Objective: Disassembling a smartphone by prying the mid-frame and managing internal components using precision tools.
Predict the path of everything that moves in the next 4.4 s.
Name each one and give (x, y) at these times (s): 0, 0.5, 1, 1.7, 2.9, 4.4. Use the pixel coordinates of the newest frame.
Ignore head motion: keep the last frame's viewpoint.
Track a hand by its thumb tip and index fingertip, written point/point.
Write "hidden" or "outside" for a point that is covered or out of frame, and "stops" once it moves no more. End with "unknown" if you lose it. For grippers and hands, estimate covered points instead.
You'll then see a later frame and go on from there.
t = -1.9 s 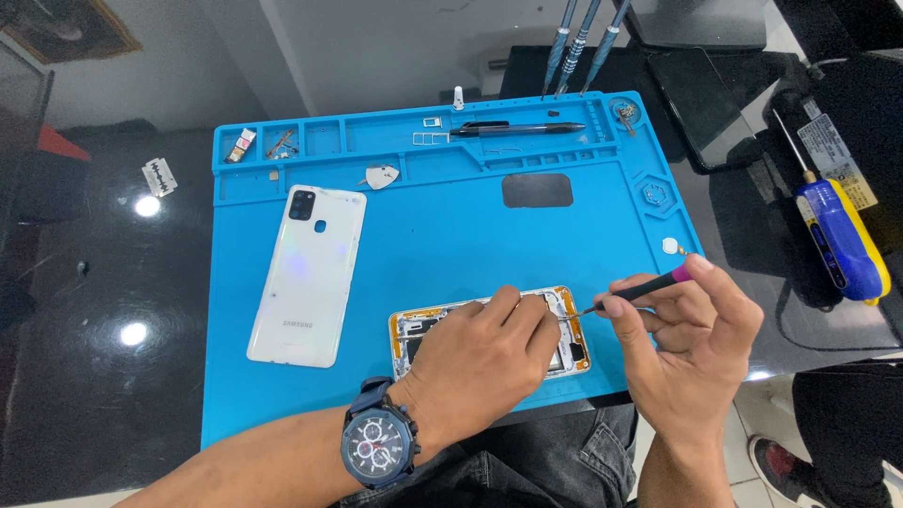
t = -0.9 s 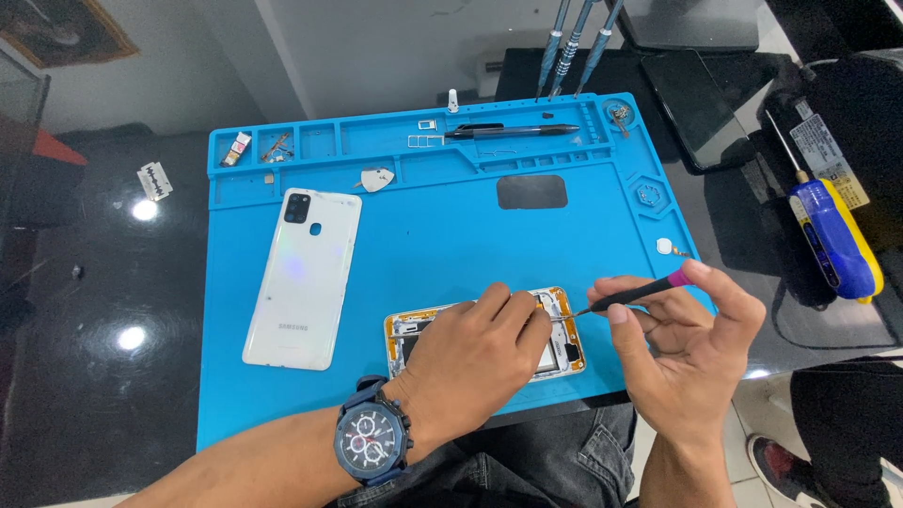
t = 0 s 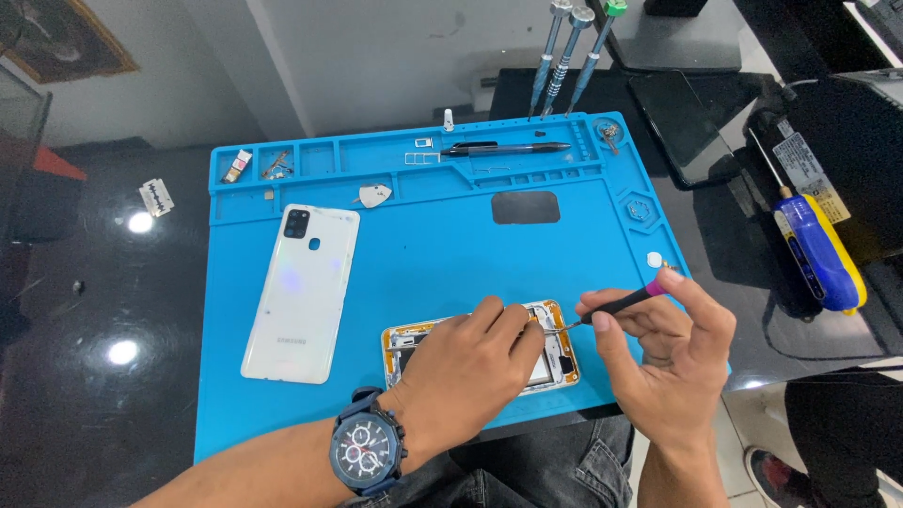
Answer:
metal tweezers: (497, 329) (495, 328) (492, 328) (491, 328) (470, 317) (487, 327)
left hand: (512, 341)/(526, 338) (512, 337)/(527, 331) (522, 339)/(531, 333) (521, 342)/(529, 339) (526, 319)/(518, 324) (529, 332)/(523, 346)

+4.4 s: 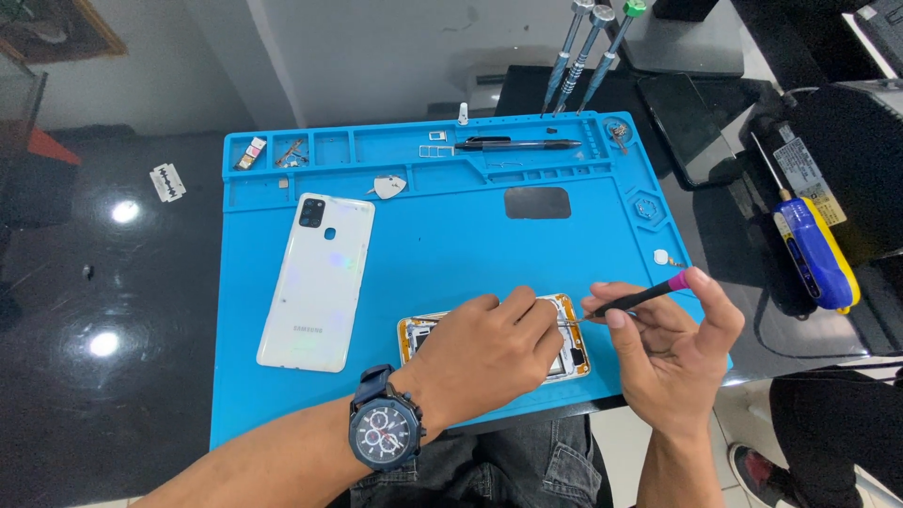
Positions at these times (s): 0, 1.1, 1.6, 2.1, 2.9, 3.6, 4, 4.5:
black precision screwdriver with pink cap: (636, 298) (640, 299) (644, 300) (641, 302) (624, 303) stops
right hand: (617, 314)/(681, 281) (621, 313)/(685, 279) (618, 313)/(693, 279) (611, 316)/(684, 283) (601, 322)/(661, 296) (606, 314)/(653, 275) (611, 316)/(659, 277) (602, 315)/(648, 276)

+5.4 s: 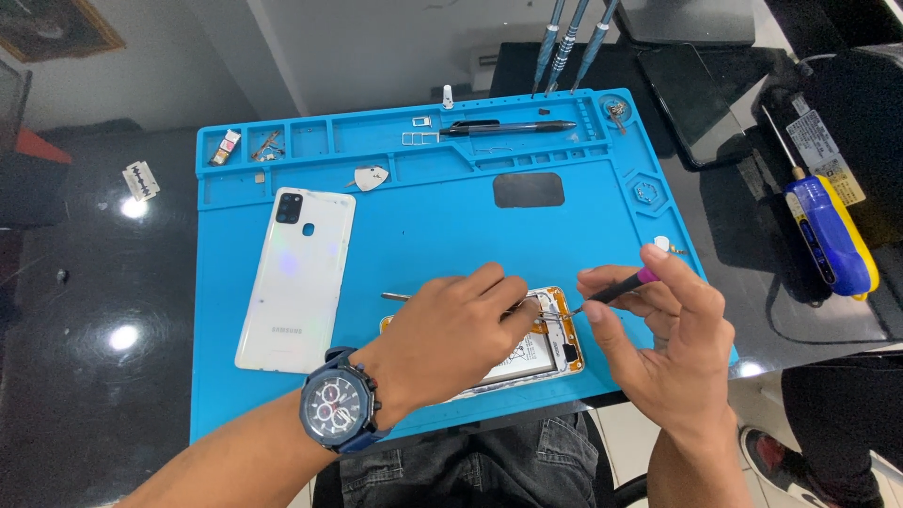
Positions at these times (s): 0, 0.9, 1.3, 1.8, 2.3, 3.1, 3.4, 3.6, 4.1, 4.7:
black precision screwdriver with pink cap: (615, 291) (599, 289) (609, 285) (601, 283) (609, 288) (591, 295) (607, 282) (606, 288) stops
metal tweezers: (474, 306) (478, 314) (476, 314) (397, 240) (287, 179) (294, 187) stops
left hand: (517, 327)/(525, 305) (526, 318)/(521, 328) (527, 323)/(522, 325) (447, 237)/(448, 233) (344, 164)/(343, 166) (356, 175)/(354, 172) (358, 176)/(355, 171) (362, 175)/(358, 172) stops
right hand: (591, 306)/(647, 258) (583, 306)/(631, 254) (601, 299)/(644, 248) (597, 305)/(635, 260) (610, 302)/(604, 249) (574, 324)/(572, 283) (574, 309)/(598, 263) (592, 319)/(604, 279) (571, 316)/(604, 267) (588, 308)/(605, 274)

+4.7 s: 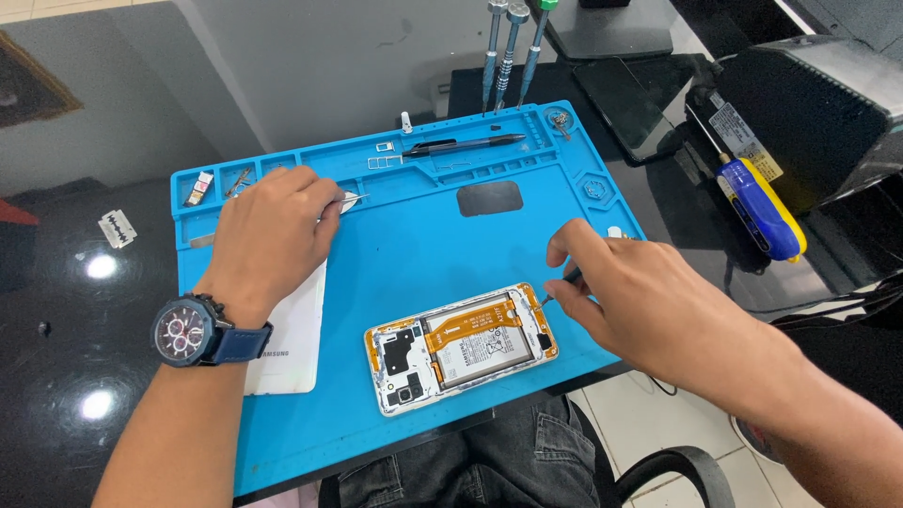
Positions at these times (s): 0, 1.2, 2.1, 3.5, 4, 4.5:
metal tweezers: (277, 219) (430, 303) (437, 306) (453, 314) (456, 321) (459, 323)
left hand: (338, 204)/(334, 199) (489, 321)/(473, 314) (485, 344)/(488, 310) (498, 331)/(506, 312) (501, 329)/(507, 318) (507, 331)/(504, 328)
right hand: (553, 295)/(564, 263) (547, 313)/(567, 267) (556, 306)/(570, 261) (574, 304)/(574, 283) (574, 306)/(569, 282) (555, 310)/(555, 285)

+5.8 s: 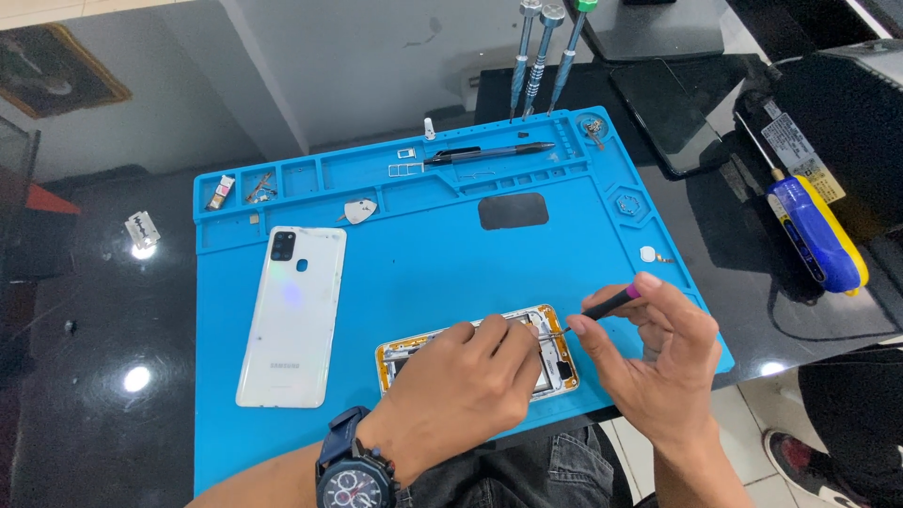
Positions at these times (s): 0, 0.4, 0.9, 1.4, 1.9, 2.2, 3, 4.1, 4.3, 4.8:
metal tweezers: (476, 344) (477, 344) (484, 339) (481, 335) (478, 330) (482, 331) (487, 344) (477, 305) (491, 294) (493, 315)
left hand: (523, 350)/(516, 361) (525, 354)/(519, 357) (530, 355)/(519, 359) (536, 355)/(535, 360) (519, 353)/(521, 354) (528, 360)/(532, 363) (511, 349)/(518, 352) (483, 310)/(475, 292) (484, 294)/(478, 272) (480, 326)/(481, 299)
right hand: (578, 324)/(642, 285) (587, 324)/(646, 281) (587, 320)/(636, 271) (586, 325)/(626, 274) (579, 329)/(635, 292) (579, 331)/(629, 290) (584, 330)/(626, 291) (584, 328)/(629, 294) (587, 332)/(640, 298) (588, 330)/(646, 299)

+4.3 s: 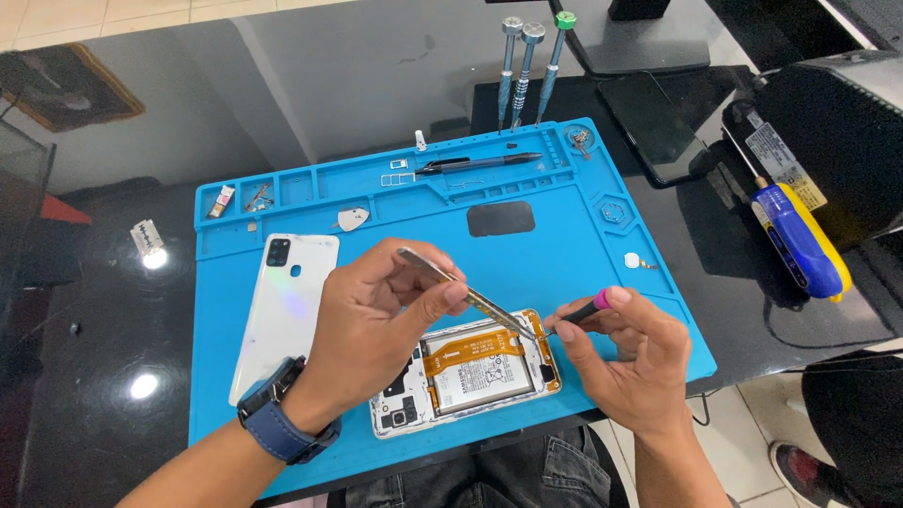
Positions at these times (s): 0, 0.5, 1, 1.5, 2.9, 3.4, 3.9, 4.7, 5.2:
metal tweezers: (467, 294) (472, 315) (473, 321) (471, 322) (460, 342) (464, 340) (465, 341) stops
left hand: (460, 293)/(456, 273) (458, 325)/(461, 300) (458, 330)/(463, 315) (454, 331)/(460, 311) (458, 359)/(453, 344) (452, 357)/(457, 341) (453, 357)/(451, 348) (454, 367)/(445, 357) (456, 373)/(443, 359)

